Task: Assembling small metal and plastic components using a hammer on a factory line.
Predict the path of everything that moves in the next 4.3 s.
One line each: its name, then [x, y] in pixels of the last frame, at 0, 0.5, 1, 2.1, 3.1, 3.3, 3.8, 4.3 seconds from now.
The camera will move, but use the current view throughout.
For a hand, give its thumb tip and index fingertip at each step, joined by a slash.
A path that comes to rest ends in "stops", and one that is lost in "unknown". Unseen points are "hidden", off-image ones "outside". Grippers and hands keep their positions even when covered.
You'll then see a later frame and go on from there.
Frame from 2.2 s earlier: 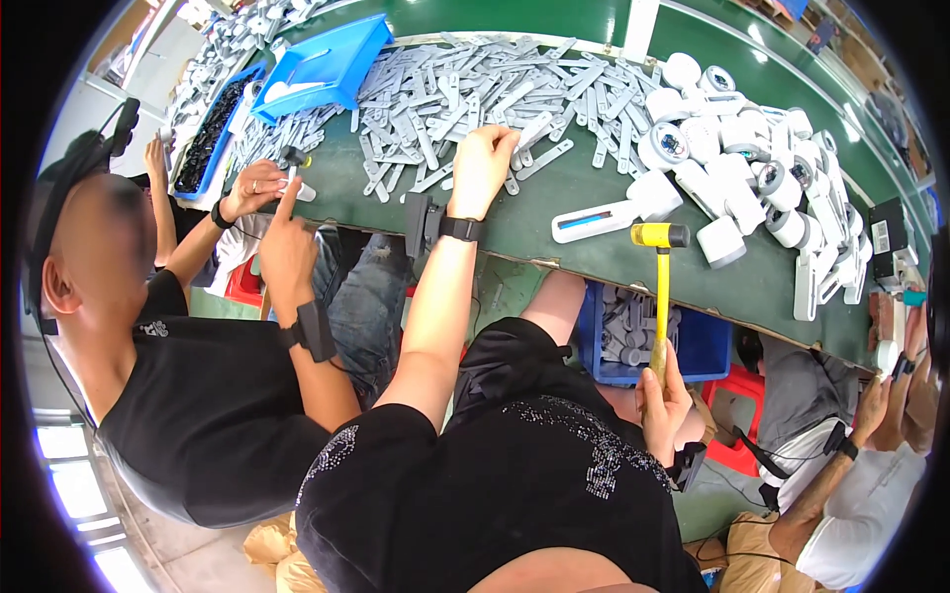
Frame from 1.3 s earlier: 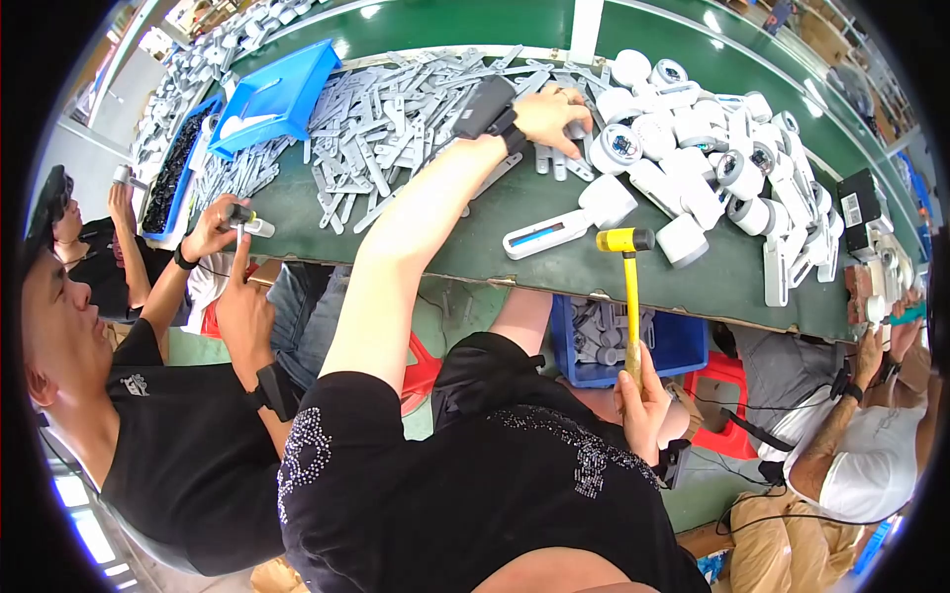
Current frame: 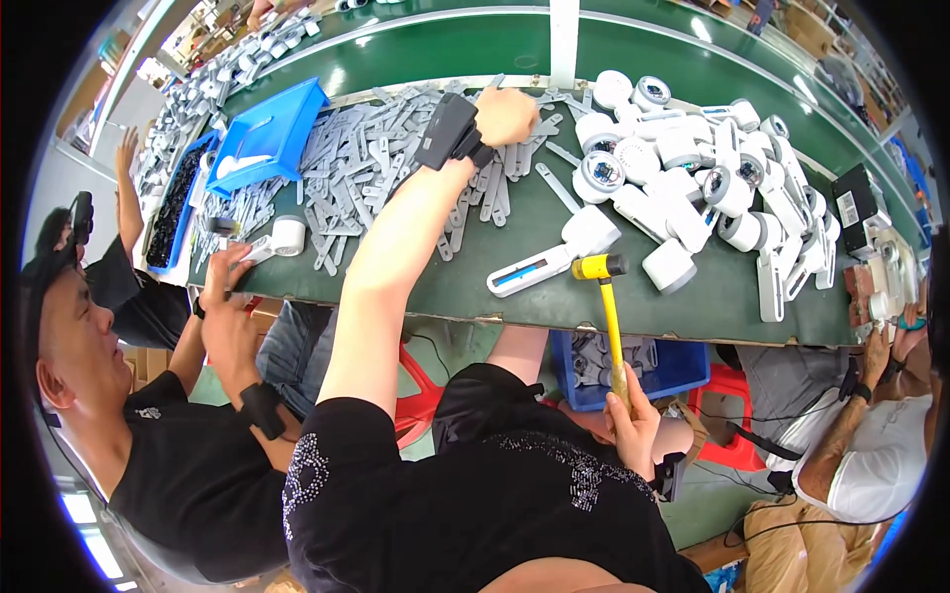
yellow-handled mallet: [610, 317] [623, 319] [735, 328] [678, 288] [677, 278] stops
small handful of grey plastic strips: [517, 142] [555, 124] [565, 136] [418, 148] hidden hidden hidden hidden
left hand: [515, 127]/[523, 130] [550, 116]/[569, 120] [571, 168]/[571, 157] [427, 146]/[421, 139] [617, 340]/[620, 316] [615, 343]/[619, 314] [600, 322]/[603, 298] [634, 342]/[661, 336]
right hand: [610, 397]/[624, 363] [619, 400]/[635, 365] [712, 390]/[735, 361] [665, 302]/[676, 280] [652, 469]/[648, 468] [639, 471]/[634, 471] [623, 482]/[623, 485] [617, 460]/[627, 467]

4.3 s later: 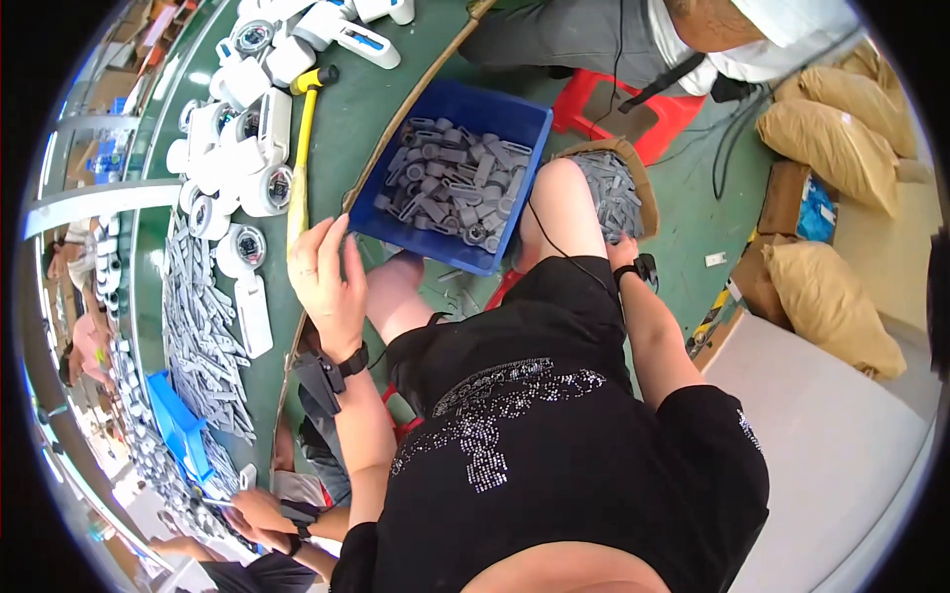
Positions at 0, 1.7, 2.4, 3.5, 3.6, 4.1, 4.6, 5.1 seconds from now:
large bunch of grey plastic strips: hidden hidden [625, 222] [641, 187] [654, 181] [619, 148] [136, 267] [185, 294]
left hand: [344, 239]/[336, 214] [361, 223]/[363, 207] [352, 219]/[353, 212] [367, 213]/[367, 194] [427, 224]/[428, 203] [552, 147]/[538, 112] [134, 295]/[138, 277] [162, 325]/[161, 323]
right hand: [601, 243]/[618, 235] [624, 231]/[636, 223] [594, 229]/[606, 220] [618, 194]/[641, 182] [627, 188]/[643, 176] [602, 164]/[622, 113] [150, 289]/[128, 257] [179, 278]/[175, 262]

